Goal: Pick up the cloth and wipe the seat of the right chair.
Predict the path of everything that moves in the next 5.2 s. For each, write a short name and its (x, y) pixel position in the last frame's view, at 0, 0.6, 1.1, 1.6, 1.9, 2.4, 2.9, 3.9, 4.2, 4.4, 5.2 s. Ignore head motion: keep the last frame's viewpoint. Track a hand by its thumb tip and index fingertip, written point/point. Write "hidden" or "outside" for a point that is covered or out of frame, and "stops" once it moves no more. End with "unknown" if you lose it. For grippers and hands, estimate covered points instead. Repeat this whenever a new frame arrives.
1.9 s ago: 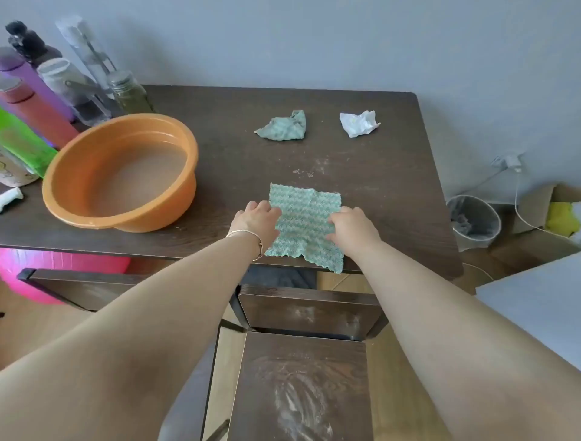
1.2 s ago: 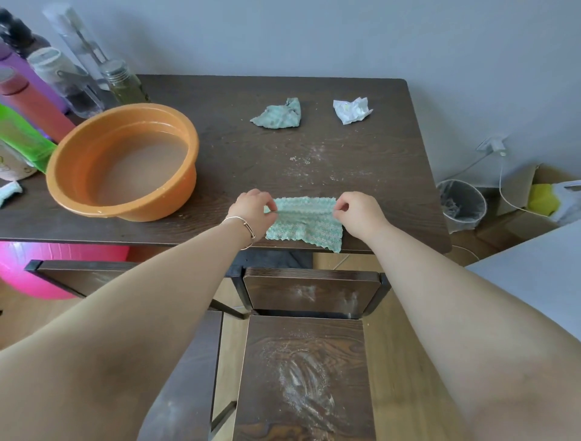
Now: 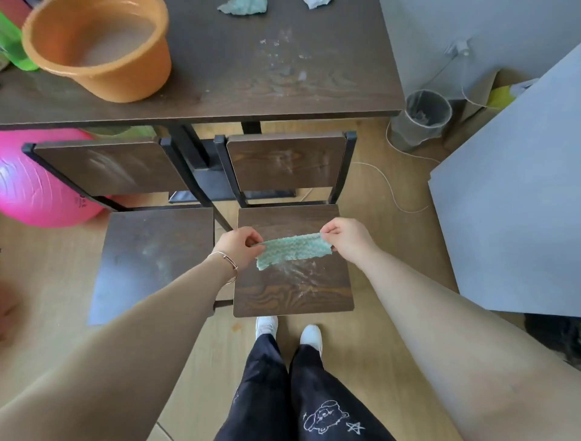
green and white zigzag cloth: (293, 249) (294, 272) (294, 261) (278, 260) (274, 261) (262, 245) (240, 214) (246, 311) (249, 280) (263, 225) (256, 245)
left hand: (263, 245)/(260, 245) (273, 268)/(273, 268) (274, 254)/(272, 242) (259, 270)/(253, 248) (252, 274)/(244, 251) (244, 263)/(233, 242) (230, 261)/(219, 240) (223, 295)/(213, 274) (232, 286)/(222, 266) (240, 268)/(230, 249) (243, 267)/(236, 250)
right hand: (325, 233)/(322, 235) (317, 261)/(315, 262) (314, 251)/(318, 249) (283, 252)/(283, 253) (275, 262)/(276, 254) (265, 244)/(263, 236) (242, 214)/(242, 207) (244, 314)/(245, 318) (252, 285)/(249, 281) (265, 222)/(265, 220) (256, 245)/(260, 247)

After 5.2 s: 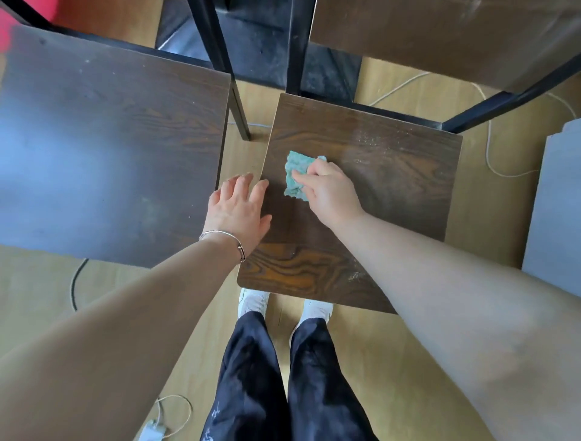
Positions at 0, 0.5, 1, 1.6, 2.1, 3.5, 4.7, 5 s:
green and white zigzag cloth: (299, 175) (281, 278) (323, 216) (372, 123) (336, 182) (385, 127) (341, 299) (400, 200)
left hand: (270, 211)/(262, 177) (249, 275)/(243, 239) (275, 240)/(270, 202) (307, 161)/(304, 123) (293, 220)/(291, 183) (343, 170)/(344, 133) (319, 277)/(321, 243) (340, 234)/(344, 197)
right hand: (301, 176)/(303, 180) (276, 287)/(295, 295) (332, 222)/(324, 209) (380, 118)/(383, 109) (339, 190)/(334, 189) (391, 123)/(390, 118) (349, 311)/(341, 303) (405, 204)/(399, 195)

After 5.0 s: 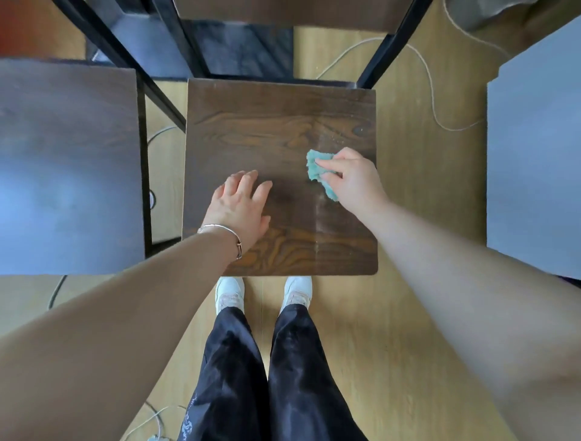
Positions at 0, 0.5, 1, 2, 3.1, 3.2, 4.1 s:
green and white zigzag cloth: (320, 170) (330, 102) (315, 152) (330, 222) (343, 202) (340, 218) (365, 122)
left hand: (267, 213)/(265, 177) (282, 142)/(280, 104) (281, 184)/(279, 147) (295, 195)/(294, 158) (323, 184)/(323, 147) (324, 193)/(324, 157) (331, 160)/(331, 123)
right hand: (324, 173)/(319, 166) (334, 98)/(336, 89) (317, 161)/(319, 160) (337, 231)/(328, 221) (351, 213)/(341, 205) (349, 232)/(340, 222) (370, 131)/(362, 121)

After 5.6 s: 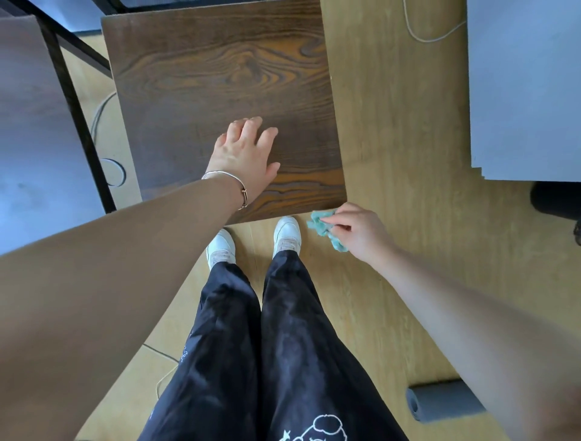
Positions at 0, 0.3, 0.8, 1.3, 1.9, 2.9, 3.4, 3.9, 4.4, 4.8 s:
green and white zigzag cloth: (325, 226) (304, 125) (313, 9) (298, 16) (149, 18) (132, 119) (163, 223) (223, 151) (253, 109) (194, 167)
left hand: (276, 162)/(270, 126) (253, 118)/(243, 78) (251, 38)/outside (187, 70)/(169, 31) (113, 77)/(89, 42) (104, 150)/(80, 120) (114, 220)/(98, 193) (146, 198)/(126, 168) (165, 174)/(148, 144) (147, 191)/(128, 162)
right hand: (336, 225)/(323, 219) (313, 127)/(306, 111) outside (297, 5)/outside (153, 21)/outside (144, 129)/(130, 118) (170, 231)/(165, 228) (233, 156)/(221, 148) (258, 112)/(258, 97) (204, 177)/(190, 168)

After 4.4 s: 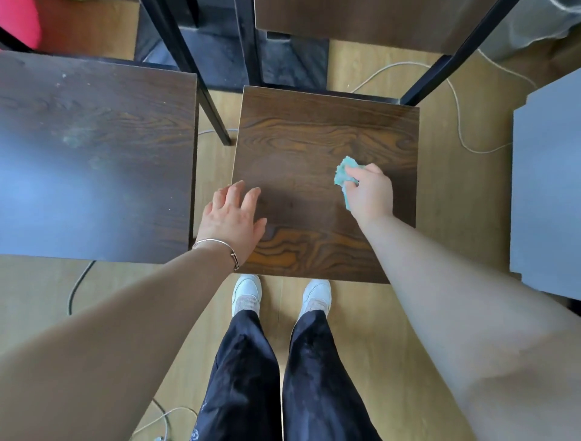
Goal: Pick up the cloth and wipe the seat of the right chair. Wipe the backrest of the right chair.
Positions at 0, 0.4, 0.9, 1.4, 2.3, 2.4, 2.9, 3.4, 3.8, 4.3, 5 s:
green and white zigzag cloth: (346, 176) (281, 214) (273, 260) (319, 129) (271, 259) (272, 261) (381, 203) (315, 235) (315, 256) (383, 265) (233, 259)
left hand: (262, 215)/(253, 186) (240, 227)/(231, 198) (240, 234)/(231, 205) (256, 167)/(246, 137) (234, 224)/(224, 197) (236, 230)/(226, 202) (260, 232)/(247, 205) (261, 239)/(253, 210) (258, 253)/(257, 221) (240, 253)/(240, 222) (167, 253)/(163, 221)
right hand: (351, 180)/(352, 168) (288, 225)/(277, 214) (281, 268)/(272, 255) (322, 128)/(327, 113) (280, 265)/(269, 260) (282, 267)/(270, 260) (391, 206)/(384, 193) (327, 243)/(317, 228) (328, 264)/(321, 247) (390, 274)/(393, 257) (242, 269)/(237, 251)

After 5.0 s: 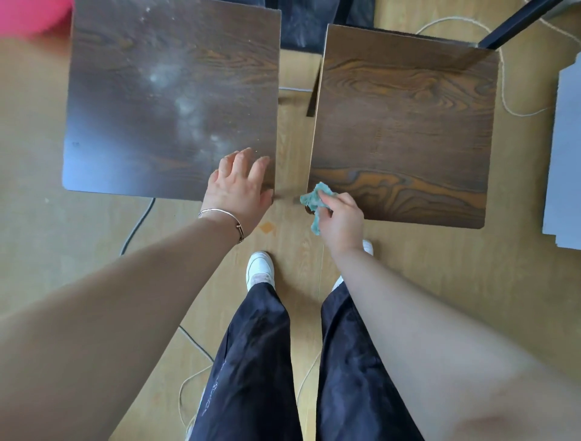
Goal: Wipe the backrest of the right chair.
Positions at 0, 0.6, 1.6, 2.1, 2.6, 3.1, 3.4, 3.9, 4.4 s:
green and white zigzag cloth: (316, 202) (353, 164) (416, 140) (397, 150) (408, 136) (440, 114) (424, 141) (414, 144) (399, 138)
left hand: (267, 189)/(261, 158) (300, 165)/(289, 131) (385, 132)/(385, 133) (361, 136)/(361, 147) (369, 123)/(373, 117) (399, 119)/(405, 114) (379, 154)/(385, 149) (373, 148)/(358, 115) (354, 156)/(337, 120)
right hand: (326, 211)/(320, 195) (364, 165)/(359, 156) (440, 134)/(431, 126) (425, 121)/(427, 108) (455, 109)/(445, 108) (487, 119)/(480, 112) (470, 147)/(466, 148) (456, 146)/(458, 142) (407, 147)/(403, 129)

